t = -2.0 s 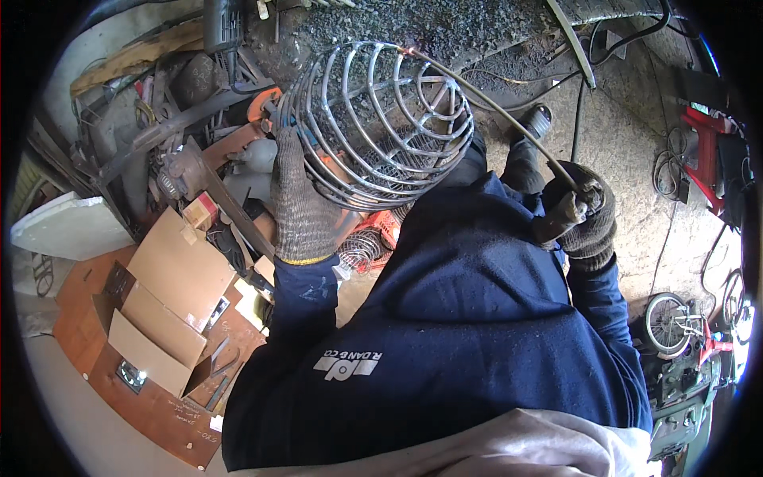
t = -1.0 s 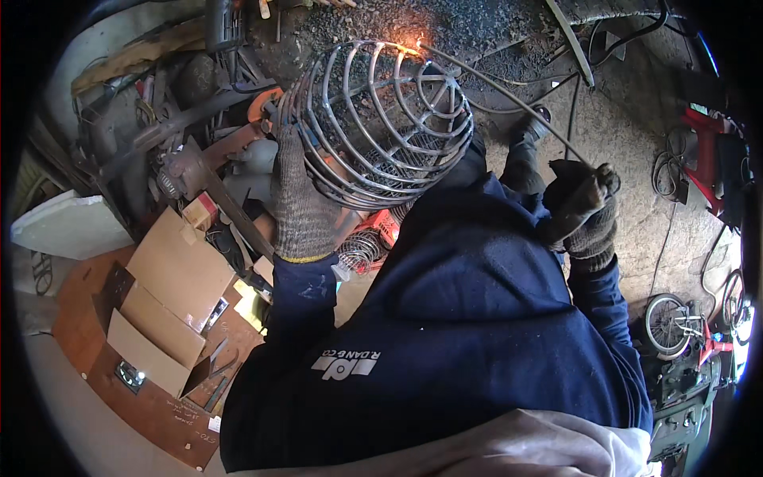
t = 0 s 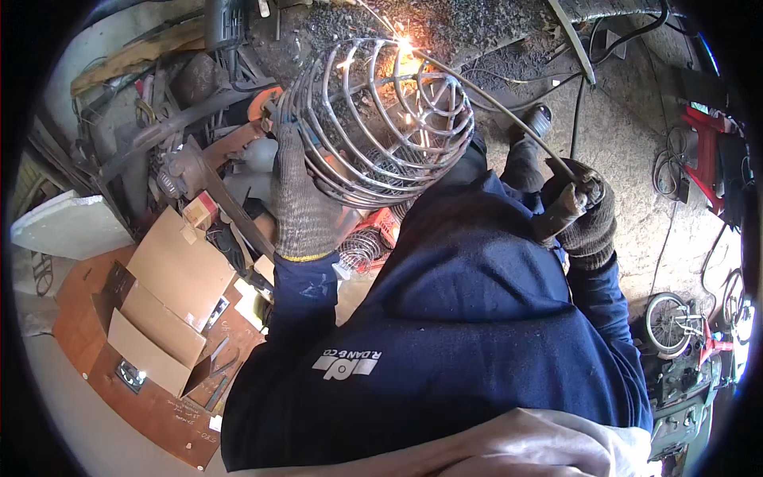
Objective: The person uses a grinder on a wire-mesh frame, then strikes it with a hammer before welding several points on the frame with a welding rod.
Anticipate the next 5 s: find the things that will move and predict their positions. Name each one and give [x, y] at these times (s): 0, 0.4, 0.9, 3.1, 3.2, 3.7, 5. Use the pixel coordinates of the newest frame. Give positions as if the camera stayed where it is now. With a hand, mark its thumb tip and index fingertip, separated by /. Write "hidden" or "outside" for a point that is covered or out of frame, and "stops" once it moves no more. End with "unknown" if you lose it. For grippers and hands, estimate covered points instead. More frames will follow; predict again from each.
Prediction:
welding electrode holder with rod: [568, 205] [568, 204] [571, 205] [570, 202] [571, 200] [579, 201] [591, 206]
right hand: [552, 191]/[552, 165] [539, 203]/[554, 171] [548, 200]/[560, 164] [548, 188]/[556, 164] [545, 191]/[551, 165] [553, 189]/[556, 170] [580, 176]/[564, 166]

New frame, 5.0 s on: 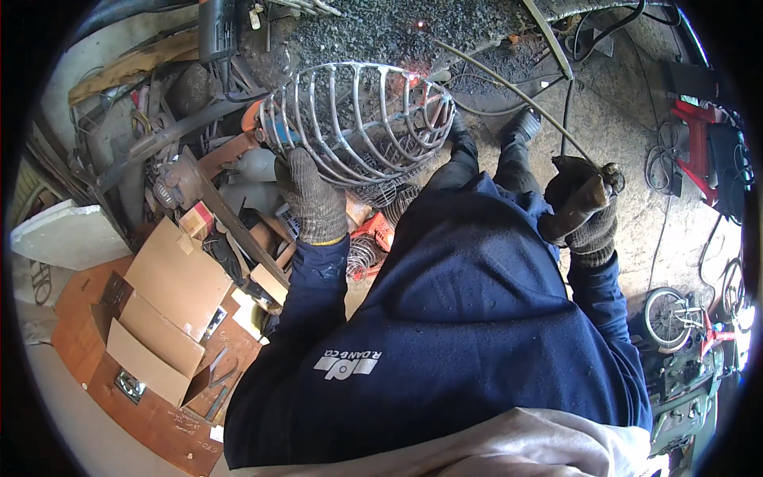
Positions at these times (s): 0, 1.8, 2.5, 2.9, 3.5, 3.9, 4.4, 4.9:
metal wire cage frame: [358, 124] [369, 122] [361, 124] [361, 128] [347, 125] [347, 126] [373, 132] [372, 131]
welding electrode holder with rod: [582, 202] [583, 195] [578, 199] [566, 199] [578, 200] [579, 202] [557, 200] [550, 197]
left hand: [302, 150]/[295, 133] [336, 150]/[303, 134] [290, 149]/[294, 139] [319, 152]/[303, 149] [305, 164]/[292, 161] [313, 168]/[287, 163] [327, 156]/[303, 132] [342, 165]/[300, 130]
right hand: [569, 173]/[554, 163] [554, 193]/[562, 159] [560, 176]/[553, 161] [556, 172]/[542, 162] [555, 177]/[549, 164] [558, 176]/[548, 163] [534, 189]/[537, 163] [526, 195]/[533, 162]

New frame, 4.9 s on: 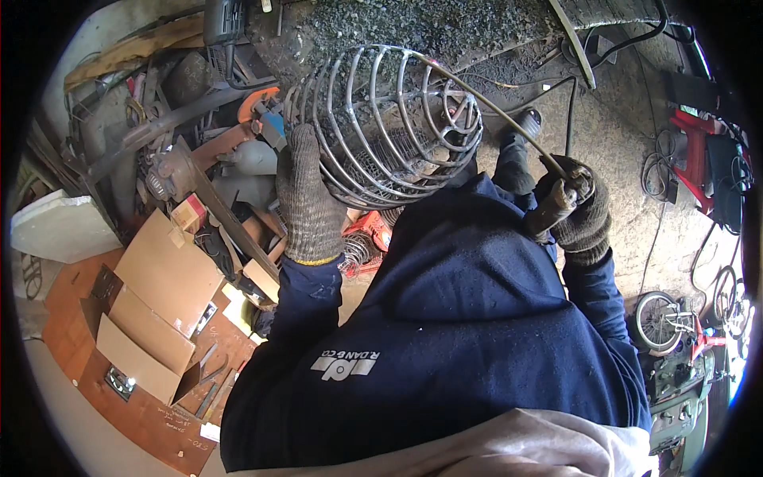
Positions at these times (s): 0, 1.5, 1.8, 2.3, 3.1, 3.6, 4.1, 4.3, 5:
metal wire cage frame: [384, 125] [386, 125] [388, 123] [364, 117] [370, 116] [379, 115] [374, 115] [378, 116] [399, 131]
welding electrode holder with rod: [559, 202] [568, 202] [568, 203] [583, 207] [585, 208] [579, 210] [581, 210] [577, 211] [561, 205]
left hand: [350, 160]/[310, 120] [344, 153]/[309, 120] [330, 143]/[317, 122] [313, 152]/[301, 146] [333, 148]/[312, 138] [334, 144]/[318, 134] [339, 148]/[320, 141] [345, 150]/[325, 142] [346, 138]/[336, 142]
right hand: [536, 198]/[543, 166] [545, 189]/[553, 168] [543, 191]/[550, 175] [566, 183]/[563, 173] [564, 187]/[561, 175] [557, 199]/[557, 182] [559, 197]/[559, 181] [558, 194]/[556, 179] [536, 202]/[542, 172]

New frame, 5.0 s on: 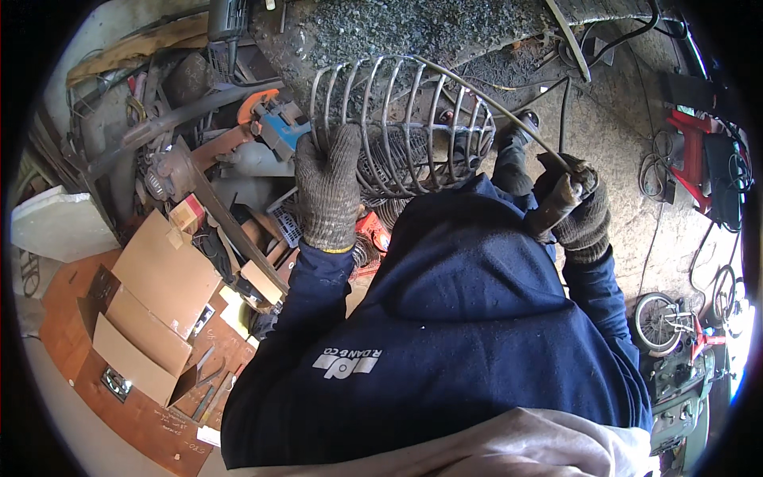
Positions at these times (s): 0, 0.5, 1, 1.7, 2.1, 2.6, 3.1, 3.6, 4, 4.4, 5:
welding electrode holder with rod: [560, 199] [549, 194] [542, 195] [563, 172] [571, 162] [598, 158] [551, 196] [543, 195] [536, 195] [548, 197] [550, 196]
left hand: [349, 131]/[339, 137] [351, 129]/[341, 136] [351, 132]/[340, 136] [351, 130]/[340, 134] [352, 130]/[341, 135] [357, 127]/[344, 130] [355, 130]/[343, 134] [347, 131]/[341, 126] [339, 132]/[336, 122] [355, 136]/[341, 128] [365, 133]/[342, 140]
right hand: [535, 197]/[541, 167] [528, 193]/[531, 161] [520, 196]/[528, 160] [531, 179]/[537, 144] [545, 190]/[551, 152] [563, 172]/[562, 149] [529, 190]/[535, 168] [521, 190]/[524, 152] [525, 191]/[525, 162] [539, 187]/[539, 159] [533, 187]/[534, 178]

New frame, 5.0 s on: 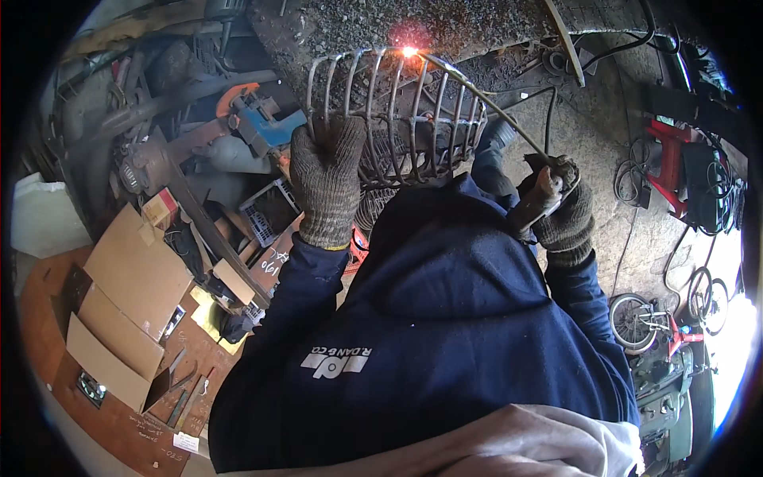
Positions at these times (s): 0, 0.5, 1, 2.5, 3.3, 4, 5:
welding electrode holder with rod: [541, 194] [537, 190] [539, 189] [537, 186] [550, 189] [537, 189] [557, 185]
left hand: [363, 123]/[337, 129] [362, 125]/[335, 135] [331, 138]/[333, 134] [349, 137]/[340, 134] [358, 133]/[334, 122] [362, 131]/[338, 133] [350, 134]/[340, 128]
right hand: [524, 185]/[526, 176] [521, 181]/[523, 165] [514, 187]/[526, 155] [516, 184]/[523, 158] [530, 179]/[529, 164] [520, 185]/[523, 157] [537, 168]/[536, 151]

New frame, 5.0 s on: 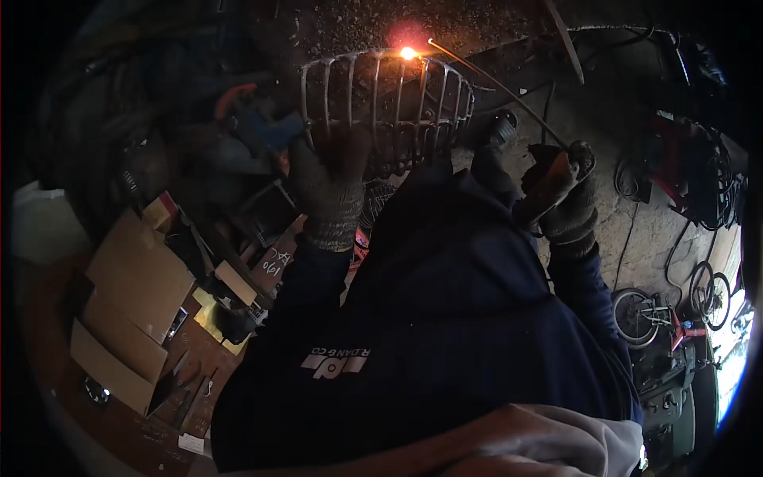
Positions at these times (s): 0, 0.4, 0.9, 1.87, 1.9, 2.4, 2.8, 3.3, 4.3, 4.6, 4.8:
welding electrode holder with rod: [556, 181] [545, 184] [538, 183] [553, 179] [553, 177] [562, 176] [558, 185] [536, 175] [534, 176] [551, 175] [557, 176]
left hand: [348, 134]/[338, 128] [366, 134]/[336, 131] [367, 130]/[337, 134] [353, 131]/[337, 118] [353, 131]/[336, 119] [381, 139]/[340, 139] [384, 143]/[340, 151] [380, 140]/[340, 139] [301, 140]/[326, 131] [303, 139]/[327, 128] [331, 136]/[340, 133]
right hand: [535, 165]/[534, 147] [531, 181]/[523, 159] [515, 188]/[524, 151] [528, 172]/[534, 149] [529, 171]/[536, 147] [546, 157]/[540, 140] [533, 166]/[531, 148] [514, 182]/[519, 146] [513, 177]/[525, 143] [531, 164]/[529, 145] [551, 148]/[533, 135]

